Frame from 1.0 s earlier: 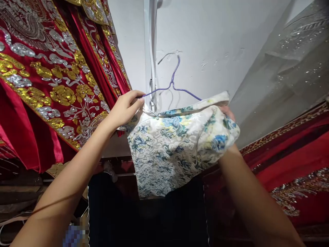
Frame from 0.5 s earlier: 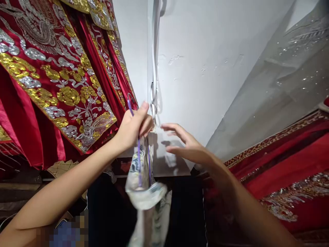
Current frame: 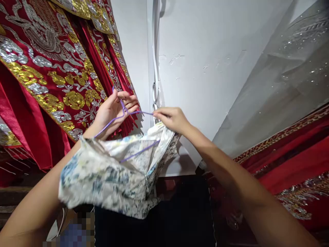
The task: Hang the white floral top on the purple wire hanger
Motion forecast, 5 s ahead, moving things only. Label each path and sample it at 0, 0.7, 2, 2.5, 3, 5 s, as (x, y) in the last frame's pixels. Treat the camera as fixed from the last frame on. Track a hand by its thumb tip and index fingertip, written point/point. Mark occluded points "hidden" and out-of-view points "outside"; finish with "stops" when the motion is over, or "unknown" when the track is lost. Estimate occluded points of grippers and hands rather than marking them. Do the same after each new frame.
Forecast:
white floral top: (121, 173) (160, 153) (156, 157) (149, 156) (158, 151) (152, 203)
purple wire hanger: (126, 122) (154, 120) (153, 126) stops
left hand: (120, 84)/(132, 101) (132, 122)/(134, 121) (147, 170)/(146, 163) (144, 172)/(139, 167) (155, 181)/(155, 186) (160, 181)/(163, 178)
right hand: (156, 115)/(152, 116) (179, 117)/(180, 120) (152, 175)/(155, 185) (159, 173)/(160, 185) (157, 167)/(154, 172) (154, 164)/(151, 181)

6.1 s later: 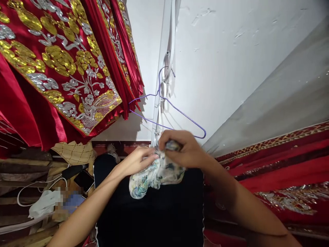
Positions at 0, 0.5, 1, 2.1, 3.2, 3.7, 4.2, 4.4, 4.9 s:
white floral top: (157, 172) (143, 159) (156, 147) (176, 140) (160, 209) (152, 148) (149, 130) (150, 136) (155, 134)
purple wire hanger: (160, 106) (160, 106) (172, 107) (166, 101) (159, 106) (191, 77) (171, 78) (171, 88) (176, 91)
left hand: (155, 156)/(152, 161) (140, 153)/(142, 148) (129, 137)/(128, 140) (143, 106)/(147, 107) (175, 108)/(185, 116) (198, 57)/(209, 59) unknown
right hand: (167, 149)/(160, 149) (162, 129)/(156, 126) (187, 137)/(180, 131) unknown

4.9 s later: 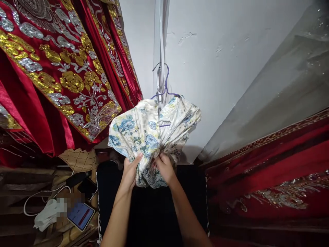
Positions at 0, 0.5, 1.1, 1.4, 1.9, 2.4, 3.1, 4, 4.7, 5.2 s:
white floral top: (153, 139) (154, 134) (152, 136) (151, 139) (166, 130) (159, 135) (158, 135) (165, 142) (162, 178) (150, 152)
right hand: (152, 155)/(154, 161) (158, 154)/(157, 158) (154, 157)/(154, 165) (155, 160)/(156, 170) (157, 160)/(155, 167) (164, 108)/(160, 116) (160, 116)/(160, 126) (167, 159)/(166, 167) (158, 172)/(163, 174) (148, 134)/(140, 132)

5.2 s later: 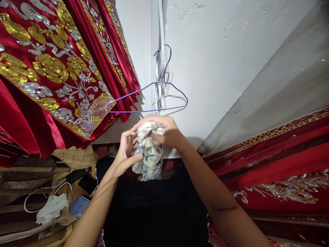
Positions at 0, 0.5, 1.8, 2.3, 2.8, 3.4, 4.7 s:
white floral top: (150, 150) (148, 151) (176, 128) (171, 127) (181, 123) (145, 192) (161, 125)
purple wire hanger: (157, 93) (157, 93) (163, 86) (164, 87) (182, 70) (141, 120) (161, 77)
left hand: (143, 156)/(141, 139) (132, 159)/(126, 161) (129, 97)/(130, 103) (130, 94)/(132, 97) (166, 75)/(168, 76) (145, 48)/(143, 107) (149, 71)/(156, 72)
right hand: (148, 130)/(138, 127) (160, 118)/(158, 112) (212, 100)/(205, 102) (230, 96)/(213, 97) (243, 91)/(231, 100) (166, 120)/(162, 102) unknown

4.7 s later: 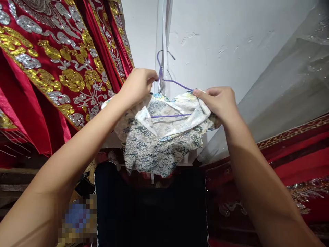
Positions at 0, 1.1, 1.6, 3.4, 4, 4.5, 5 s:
white floral top: (162, 132) (159, 133) (161, 135) (161, 141) (157, 171) (162, 152) (148, 153)
purple wire hanger: (163, 91) (162, 104) stops
left hand: (153, 84)/(159, 85) (149, 133)/(149, 136) (160, 163)/(160, 163) unknown

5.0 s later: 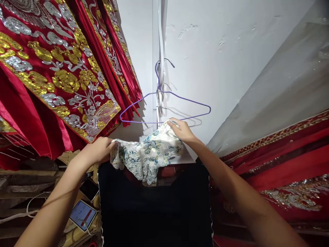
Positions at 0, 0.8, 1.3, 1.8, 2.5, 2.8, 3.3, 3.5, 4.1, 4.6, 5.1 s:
white floral top: (148, 152) (163, 142) (168, 137) (173, 134) (168, 146) (155, 185) (161, 151) (176, 138) (158, 139) (151, 135) (152, 138)
purple wire hanger: (161, 103) (163, 100) (160, 95) (161, 97) (139, 110) (137, 120) (177, 109) (190, 89) (163, 100) stops
left hand: (118, 142)/(115, 149) (128, 109)/(133, 104) (128, 108)/(131, 108) (136, 110)/(131, 117) (140, 107)/(140, 110) (149, 97)/(141, 121) (176, 103)/(173, 101) (149, 104)/(149, 99) (122, 115)/(118, 108) (138, 137)/(135, 131) (137, 144)/(134, 136)
right hand: (169, 122)/(168, 126) (204, 126)/(207, 104) unknown

